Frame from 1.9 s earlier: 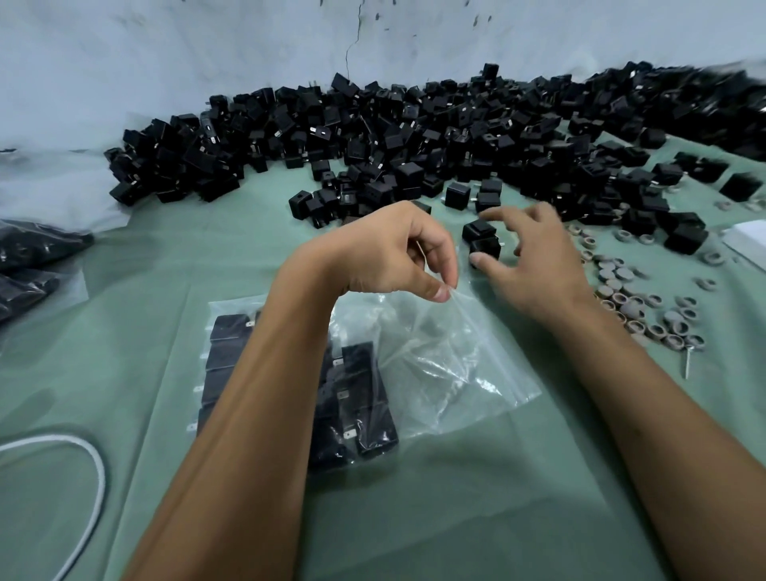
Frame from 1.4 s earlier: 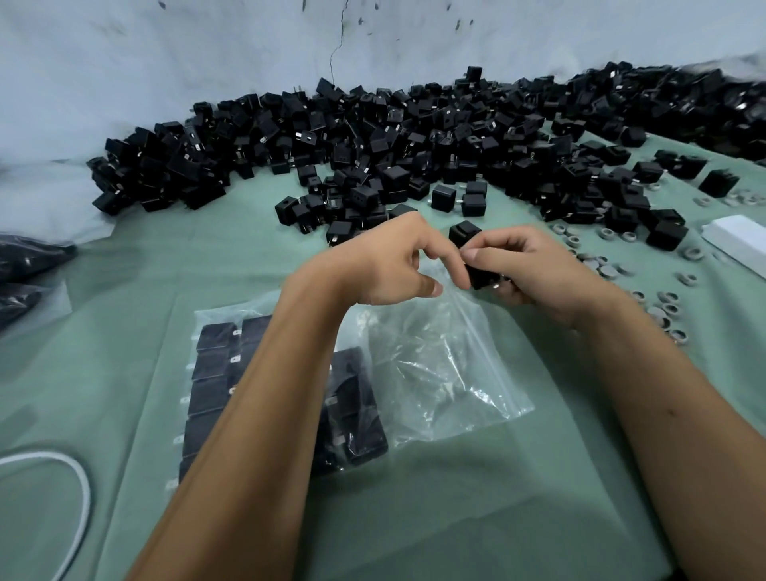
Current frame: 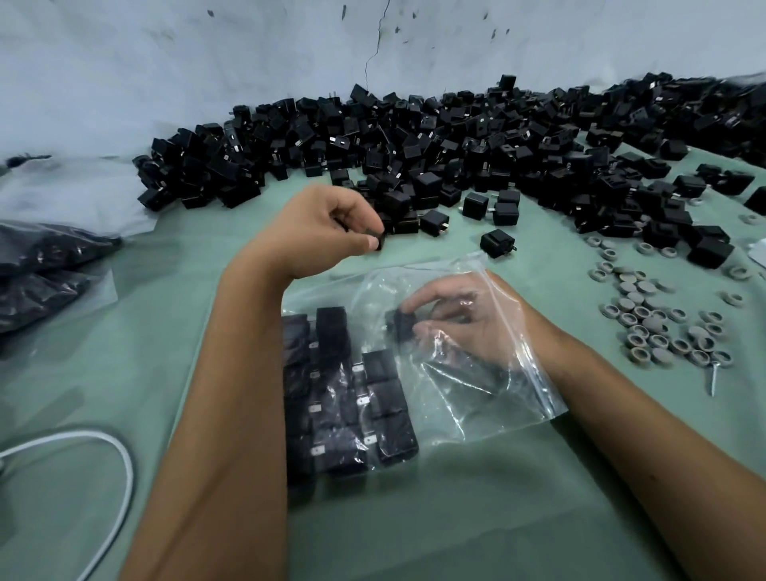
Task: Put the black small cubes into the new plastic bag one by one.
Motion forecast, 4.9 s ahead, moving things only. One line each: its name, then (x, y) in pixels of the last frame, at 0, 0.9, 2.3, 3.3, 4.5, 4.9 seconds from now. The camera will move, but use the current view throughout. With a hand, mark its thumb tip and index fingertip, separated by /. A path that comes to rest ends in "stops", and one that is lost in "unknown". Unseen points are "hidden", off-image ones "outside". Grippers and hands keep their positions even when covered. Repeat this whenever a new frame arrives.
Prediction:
clear zip plastic bag: (401, 371) (385, 368) (395, 379) (397, 368) (382, 365) (384, 367)
black cube charger: (401, 326) (376, 338) hidden (373, 336) stops
black cube charger: (497, 243) (497, 243) (509, 270) (441, 332) (383, 309) (368, 313)
left hand: (372, 245)/(377, 233) (342, 291)/(340, 288) (456, 279)/(490, 290) (473, 274)/(479, 261) (372, 249)/(380, 267) (373, 250)/(381, 268)
right hand: (416, 327)/(407, 315) (385, 320)/(371, 319) (489, 270)/(487, 253) (442, 329)/(439, 317) (385, 313)/(371, 313) (400, 307)/(368, 293)

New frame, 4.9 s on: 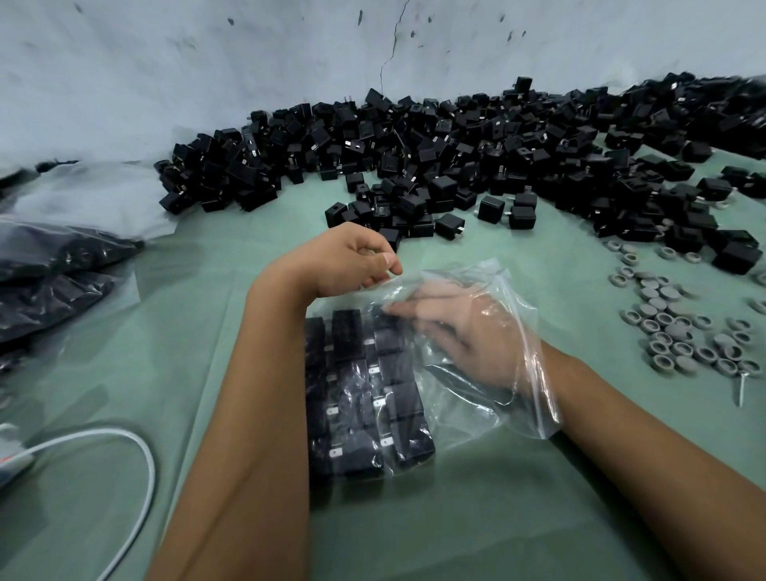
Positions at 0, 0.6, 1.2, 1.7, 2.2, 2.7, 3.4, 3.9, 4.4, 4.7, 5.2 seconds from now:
clear zip plastic bag: (401, 371) (403, 373) (411, 371) (409, 373) (408, 375) (415, 383) stops
black cube charger: (389, 237) (389, 237) (389, 237) (398, 245) (529, 284) (477, 359) (461, 425) stops
black cube charger: (449, 226) (449, 226) (449, 226) (449, 226) (449, 226) (449, 226) (449, 226) (449, 226) (449, 226) (469, 230) (522, 287)
left hand: (390, 254)/(398, 272) (387, 262)/(392, 285) (386, 289)/(392, 290) (389, 281)/(396, 278) (486, 273)/(536, 269) (504, 305)/(518, 294) (505, 309)/(519, 296) (503, 309)/(512, 297) (502, 316)/(519, 304) (490, 315)/(499, 310) (485, 314)/(494, 307)
right hand: (417, 312)/(386, 297) (431, 301)/(397, 289) (550, 241)/(516, 239) (403, 254)/(382, 248) (520, 287)/(517, 273) (478, 369)/(469, 351) (487, 376)/(466, 348) (476, 403)/(452, 370) (488, 240)/(477, 227) (465, 245)/(449, 243) (501, 297)/(496, 273)

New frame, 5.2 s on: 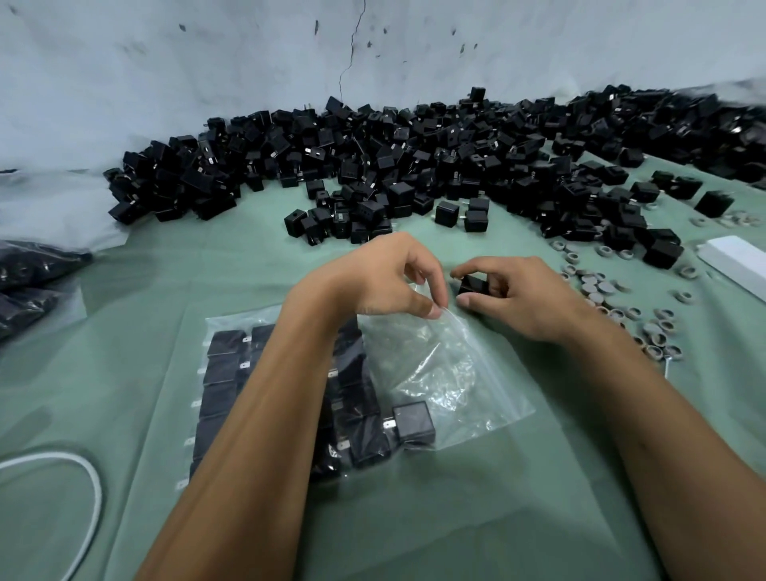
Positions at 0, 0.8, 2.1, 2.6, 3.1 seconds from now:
black cube charger: (474, 287) (477, 300) hidden (403, 386) (403, 386)
left hand: (439, 314)/(447, 307) (435, 308)/(443, 299) (439, 292)/(446, 283) (437, 297)/(444, 286) (433, 311)/(438, 304)
right hand: (456, 297)/(452, 274) (463, 327)/(465, 309) unknown

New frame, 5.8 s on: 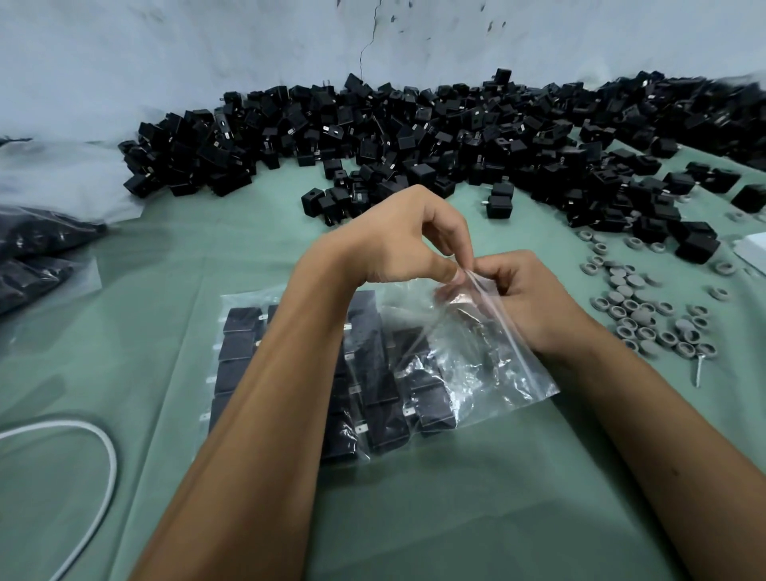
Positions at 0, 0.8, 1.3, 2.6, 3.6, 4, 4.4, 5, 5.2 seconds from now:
black cube charger: (499, 207) (483, 233) (455, 299) (406, 318) stops
black cube charger: hidden hidden hidden hidden (332, 213) (341, 222) (479, 219) (503, 272) (485, 287)
left hand: (454, 280)/(463, 271) (444, 292)/(452, 284) (455, 281)/(463, 269) (350, 298)/(342, 298) (277, 254)/(275, 261) (276, 256)/(277, 260) (372, 241)/(387, 235) (458, 291)/(473, 287) (456, 290)/(466, 279)
right hand: (445, 294)/(442, 294) (475, 235)/(464, 224) (454, 318)/(443, 295) (405, 303)/(398, 293) (347, 226)/(313, 194) (347, 224)/(327, 218) (459, 233)/(462, 211) (495, 239)/(473, 259) (497, 284)/(465, 278)

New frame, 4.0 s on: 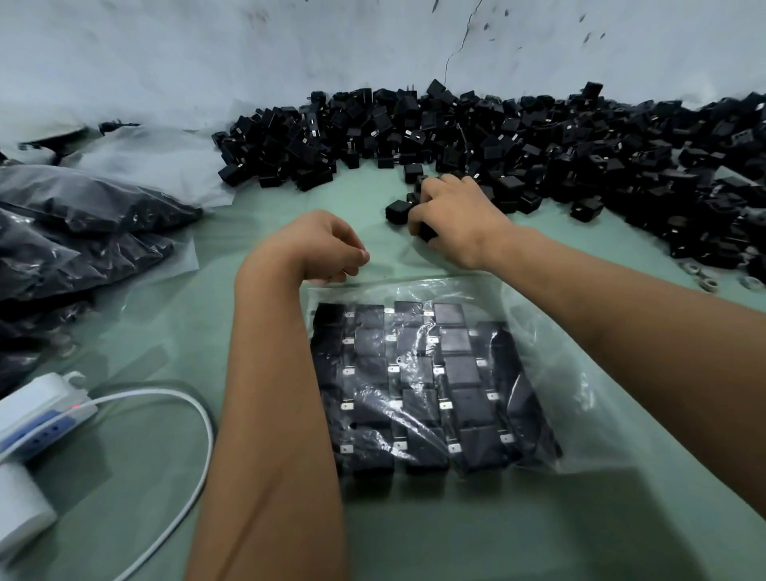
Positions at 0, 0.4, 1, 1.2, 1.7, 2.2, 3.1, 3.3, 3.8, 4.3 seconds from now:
clear zip plastic bag: (433, 381) (433, 381) (455, 386) (457, 385) (466, 384) (469, 381) (469, 377) (477, 379) stops
black cube charger: (426, 229) (590, 241) (620, 301) (601, 315) (545, 313) (524, 309) (501, 309) (525, 311) (497, 309) (496, 310)
left hand: (365, 256)/(365, 261) (470, 252)/(489, 249) (558, 315)/(578, 313) (558, 314)/(573, 304) (565, 306)/(581, 298) (539, 271)/(553, 261) (474, 278)/(483, 282) (469, 286)/(489, 283) (446, 258)/(454, 259) (346, 275)/(355, 267)
right hand: (433, 231)/(413, 224) (563, 254)/(569, 232) (610, 265)/(576, 283) (608, 313)/(568, 302) (543, 321)/(543, 310) (535, 300)/(528, 286) (521, 328)/(502, 306) (528, 310)/(507, 299) (527, 318)/(525, 287) (612, 248)/(595, 245)

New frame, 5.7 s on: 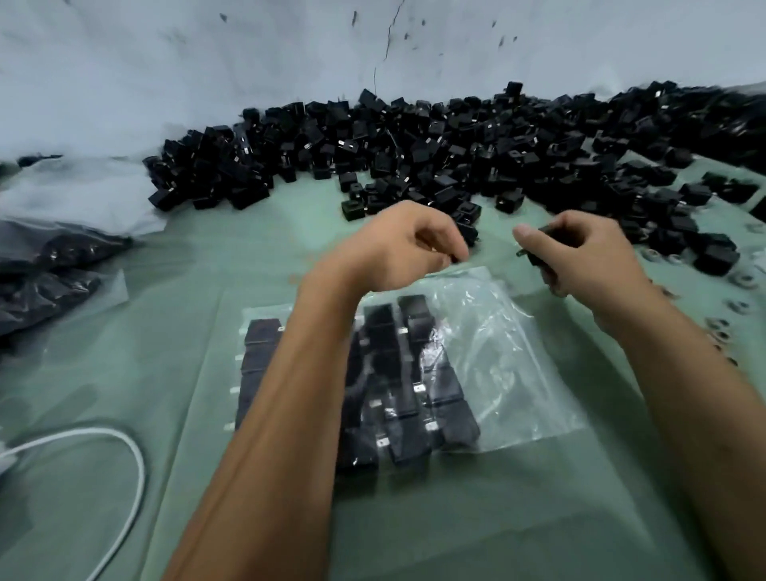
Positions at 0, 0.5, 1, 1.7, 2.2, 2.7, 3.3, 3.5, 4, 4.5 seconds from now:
clear zip plastic bag: (401, 374) (408, 384) stops
black cube charger: (551, 244) (521, 324) (505, 407) (503, 422) stops
black cube charger: hidden hidden hidden hidden (496, 239) (518, 284) (497, 335) (488, 354) (497, 380) (491, 384)
left hand: (441, 262)/(462, 261) (504, 326)/(523, 307) (524, 356)/(546, 337) (524, 350)/(539, 333) (506, 339)/(523, 325) (497, 325)/(511, 312) stops
right hand: (516, 226)/(534, 249) (524, 325)/(499, 317) (500, 390)/(494, 382) (500, 396)/(500, 391) (495, 257)/(479, 221) (507, 268)/(508, 254) (494, 342)/(482, 320) (490, 358)/(471, 342) (490, 364)/(486, 360) (480, 370)/(483, 373)

